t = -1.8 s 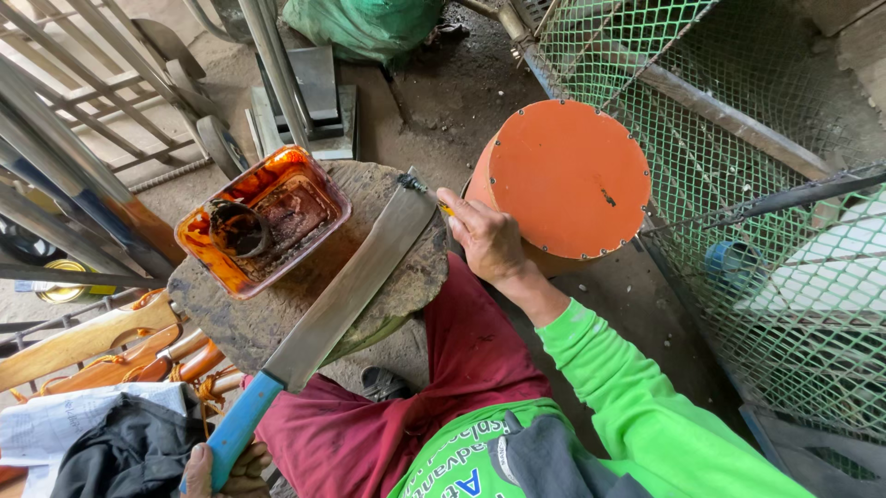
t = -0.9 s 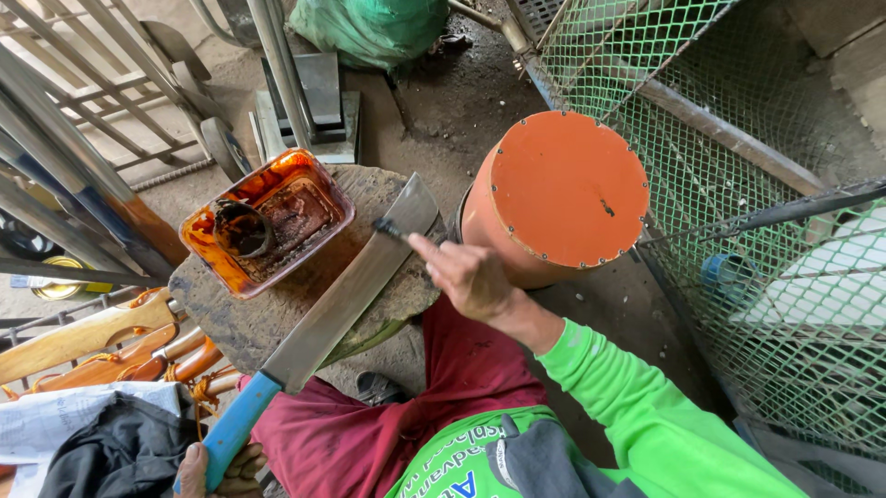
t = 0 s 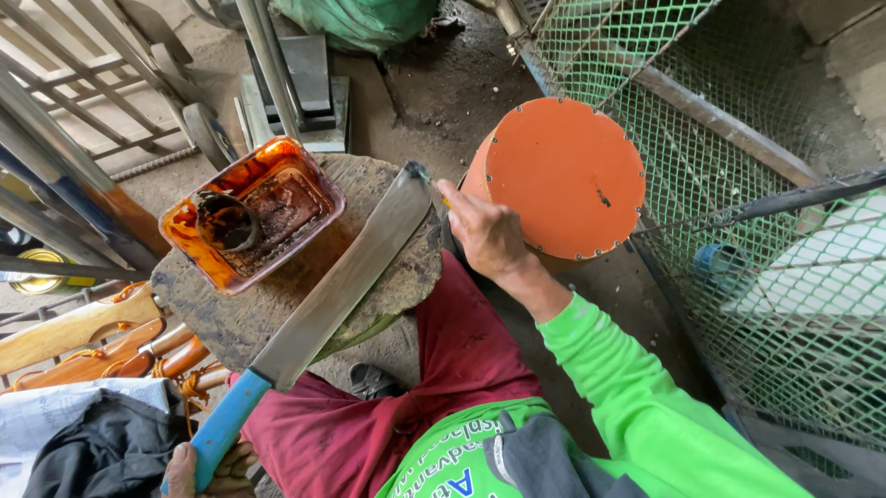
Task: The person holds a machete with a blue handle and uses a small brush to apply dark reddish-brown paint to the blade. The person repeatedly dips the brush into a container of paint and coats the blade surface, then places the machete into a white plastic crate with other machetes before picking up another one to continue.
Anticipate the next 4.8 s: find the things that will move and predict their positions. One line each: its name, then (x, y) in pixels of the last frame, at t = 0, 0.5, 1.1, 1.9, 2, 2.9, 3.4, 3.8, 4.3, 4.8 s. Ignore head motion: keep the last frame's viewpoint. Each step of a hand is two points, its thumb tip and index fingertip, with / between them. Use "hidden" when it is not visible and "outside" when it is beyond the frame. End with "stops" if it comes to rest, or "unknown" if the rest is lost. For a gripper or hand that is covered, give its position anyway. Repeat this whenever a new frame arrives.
small brush with yellow handle: (443, 199) (452, 231) (427, 259) (447, 252) (456, 239) (444, 192) (438, 219) (404, 289) (416, 276) (371, 318)
left hand: (187, 446)/(231, 435) (172, 450)/(212, 436) (167, 441)/(203, 432) (166, 439)/(206, 425) (167, 441)/(208, 427) (173, 442)/(205, 432) (176, 443)/(206, 434) (172, 441)/(196, 434) (166, 436)/(187, 423) (161, 431)/(186, 422)
right hand: (456, 217)/(444, 183) (468, 247)/(452, 215) (453, 270)/(433, 240) (464, 265)/(449, 236) (471, 259)/(457, 226) (453, 207)/(443, 174) (455, 243)/(436, 212) (427, 312)/(407, 281) (430, 293)/(411, 262) (392, 336)/(364, 309)

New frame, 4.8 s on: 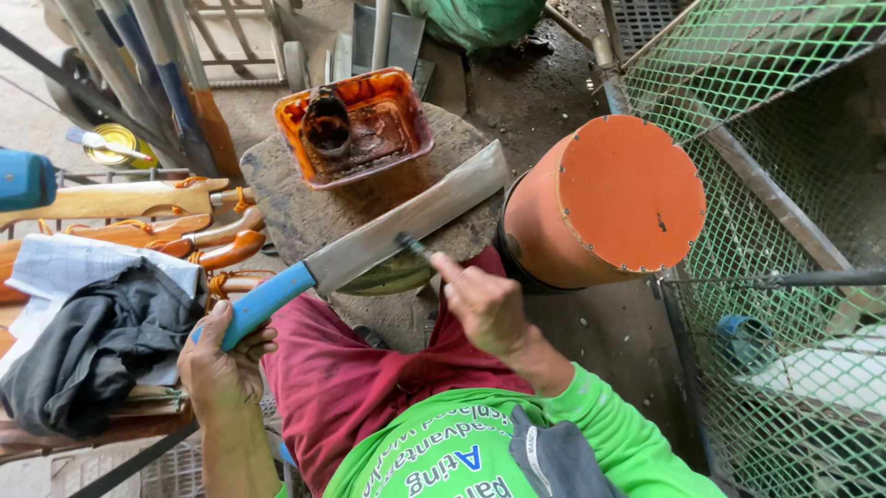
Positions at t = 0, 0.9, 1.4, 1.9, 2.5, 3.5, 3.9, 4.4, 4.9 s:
small brush with yellow handle: (436, 263) (355, 324) (361, 319) (372, 302) (375, 295) (426, 242) (366, 261) (421, 232) (458, 210)
right hand: (449, 286)/(434, 251) (382, 347)/(357, 318) (387, 339)/(364, 306) (396, 325)/(373, 293) (399, 316)/(375, 283) (436, 255)/(421, 220) (380, 279)/(357, 243) (435, 251)/(419, 218) (473, 232)/(462, 196)

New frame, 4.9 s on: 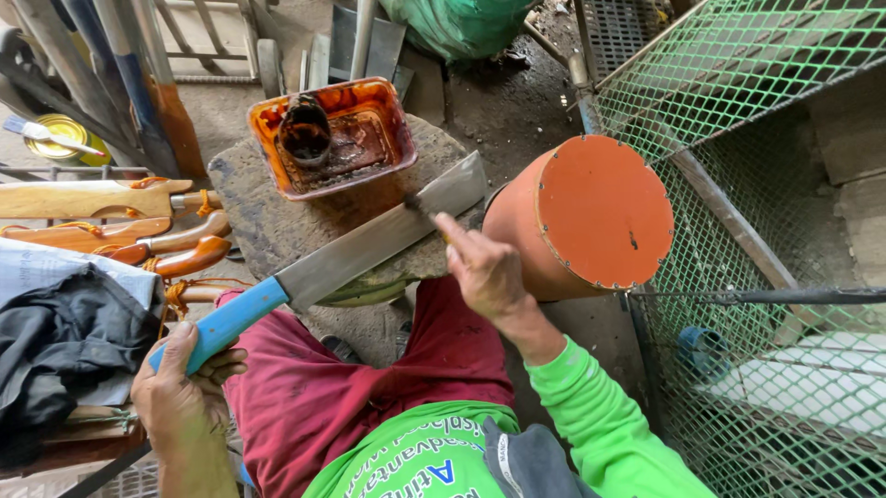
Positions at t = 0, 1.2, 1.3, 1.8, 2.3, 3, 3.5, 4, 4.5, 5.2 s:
small brush with yellow handle: (440, 230) (480, 247) (496, 233) (449, 274) (385, 301) (401, 295) (414, 283) (439, 267) (411, 272) (479, 207)
left hand: (181, 329)/(201, 329) (179, 332)/(200, 335) (181, 332)/(202, 335) (176, 329)/(194, 330) (180, 327)/(197, 328) (181, 328)/(198, 329) (178, 330)/(195, 331) (179, 329)/(196, 331) (183, 335)/(200, 335) (222, 331)/(230, 322)
right hand: (454, 252)/(445, 216) (495, 264)/(483, 231) (502, 253)/(493, 221) (459, 296)/(445, 261) (406, 325)/(383, 291) (419, 305)/(403, 281) (430, 295)/(414, 273) (453, 280)/(439, 258) (428, 285)/(415, 260) (485, 221)/(480, 191)

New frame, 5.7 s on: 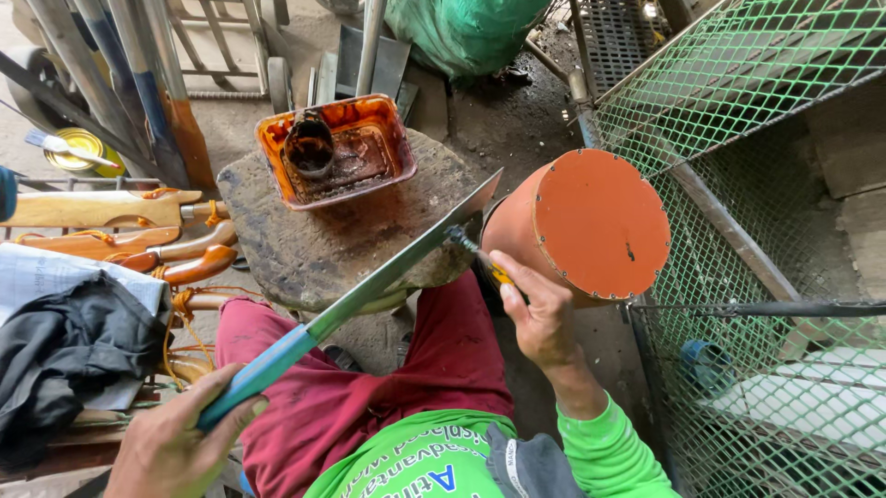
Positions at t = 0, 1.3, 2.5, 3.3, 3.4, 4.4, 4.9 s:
machete with blue handle: (363, 292) (361, 317) (370, 312) (364, 316) stops
small brush with yellow handle: (493, 268) (366, 369) (475, 286) (515, 248) (528, 234) (535, 230) (545, 223)
left hand: (260, 409)/(235, 366) (267, 427)/(251, 378) (240, 440)/(247, 389) (239, 439)/(247, 387) (253, 438)/(244, 386) (258, 425)/(242, 391) (259, 441)/(243, 394)
right hand: (507, 287)/(499, 255) (404, 393)/(373, 359) (492, 303)/(478, 271) (524, 265)/(516, 232) (538, 251)/(531, 220) (548, 242)/(539, 209) (553, 238)/(545, 205)

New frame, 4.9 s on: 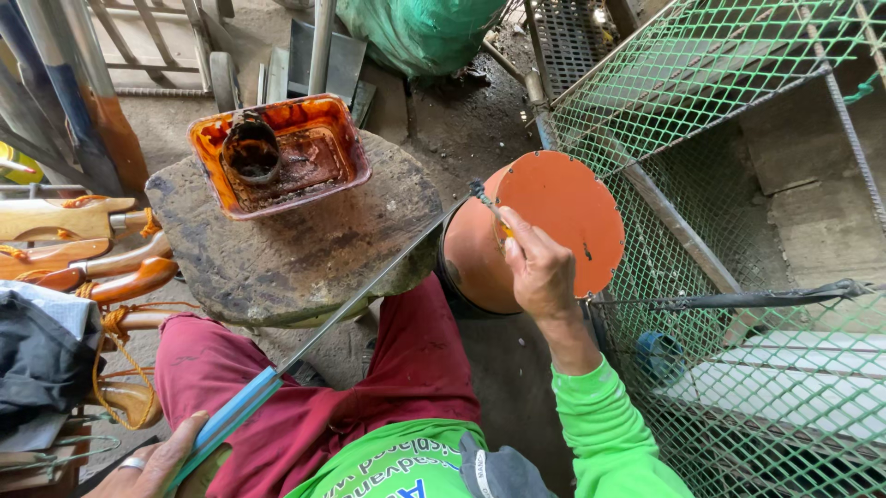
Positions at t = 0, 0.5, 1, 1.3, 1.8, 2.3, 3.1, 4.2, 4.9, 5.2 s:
machete with blue handle: (325, 326) (341, 320) (332, 324) (329, 325) (304, 344) (204, 442) outside outside outside outside
small brush with yellow handle: (504, 225) (466, 269) (419, 318) (350, 380) (368, 396) (391, 373) (277, 361) outside outside outside
left hand: (216, 467)/(195, 417) (175, 470)/(206, 414) (220, 463)/(199, 414) (214, 467)/(195, 419) (208, 484)/(183, 446) outside outside outside outside outside
right hand: (513, 240)/(504, 208) (483, 292)/(469, 255) (435, 336)/(418, 301) (386, 397)/(350, 369) (394, 410)/(371, 380) (410, 386)/(395, 365) (300, 358)/(276, 351) outside outside outside

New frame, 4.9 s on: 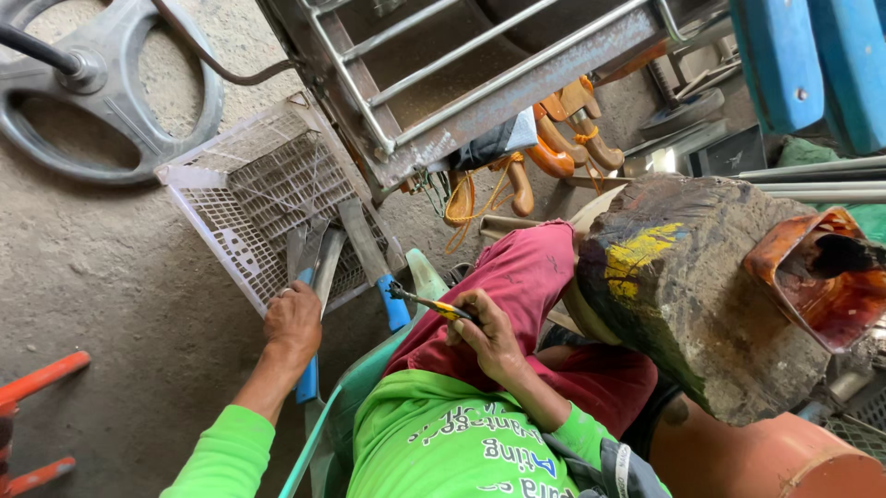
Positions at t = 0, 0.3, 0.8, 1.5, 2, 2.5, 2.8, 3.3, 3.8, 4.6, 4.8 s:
machete with blue handle: (306, 263) (332, 267) (352, 272) (368, 272) hidden hidden hidden hidden hidden hidden hidden
small brush with yellow handle: (439, 307) (440, 305) (442, 316) (452, 312) (504, 337) (671, 403) (739, 494) outside outside outside outside
machete with blue handle: hidden hidden hidden outside outside outside outside (847, 359) (814, 458) (804, 389) (812, 392)
left hand: (303, 305)/(294, 289) (347, 320)/(326, 286) (378, 323)/(374, 301) (369, 312)/(389, 285) (776, 103)/(743, 108) (803, 42)/(798, 66) (827, 132)/(798, 150) (600, 403)/(611, 371) (631, 429)/(608, 409) (626, 309)/(623, 315) (632, 317)/(627, 315)
right hand: (457, 318)/(456, 307) (459, 317)/(457, 307) (460, 328)/(459, 320) (471, 328)/(464, 317) (521, 360)/(510, 344) (692, 442)/(678, 403) outside/(743, 497) outside outside outside outside

